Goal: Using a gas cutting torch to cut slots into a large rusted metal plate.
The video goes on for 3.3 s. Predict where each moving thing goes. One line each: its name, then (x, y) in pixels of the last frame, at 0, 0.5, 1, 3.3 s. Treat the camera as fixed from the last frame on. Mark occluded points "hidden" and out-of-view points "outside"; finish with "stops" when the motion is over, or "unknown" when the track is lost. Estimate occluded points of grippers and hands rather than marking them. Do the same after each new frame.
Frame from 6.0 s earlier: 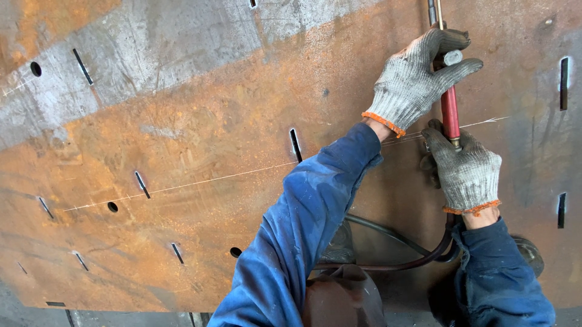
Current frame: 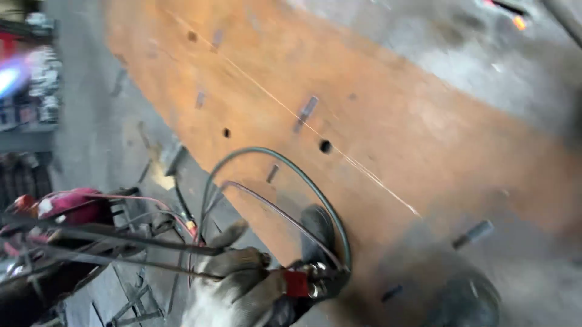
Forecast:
gas cutting torch with red handle and hoses: hidden hidden (240, 287) (366, 260)
dark metal rod tool: hidden (522, 43) (496, 49) hidden

